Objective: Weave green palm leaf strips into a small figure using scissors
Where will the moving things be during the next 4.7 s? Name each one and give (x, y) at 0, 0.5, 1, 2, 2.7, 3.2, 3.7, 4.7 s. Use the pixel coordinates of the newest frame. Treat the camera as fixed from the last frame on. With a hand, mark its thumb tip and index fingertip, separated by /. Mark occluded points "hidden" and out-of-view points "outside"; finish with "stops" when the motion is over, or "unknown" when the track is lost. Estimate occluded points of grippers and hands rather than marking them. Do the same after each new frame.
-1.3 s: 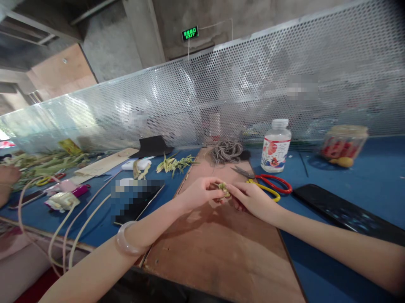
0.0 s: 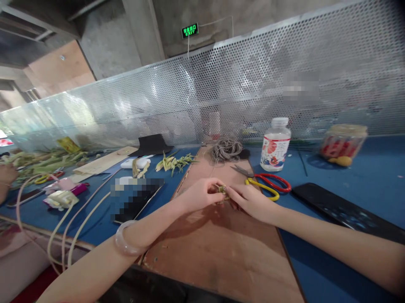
left hand: (228, 196)/(230, 194) (226, 198)/(229, 194) (226, 198)/(228, 195) (229, 196)/(229, 192) (227, 197)/(232, 194) (227, 192)/(222, 186) (227, 192)/(222, 188) (227, 197)/(223, 193)

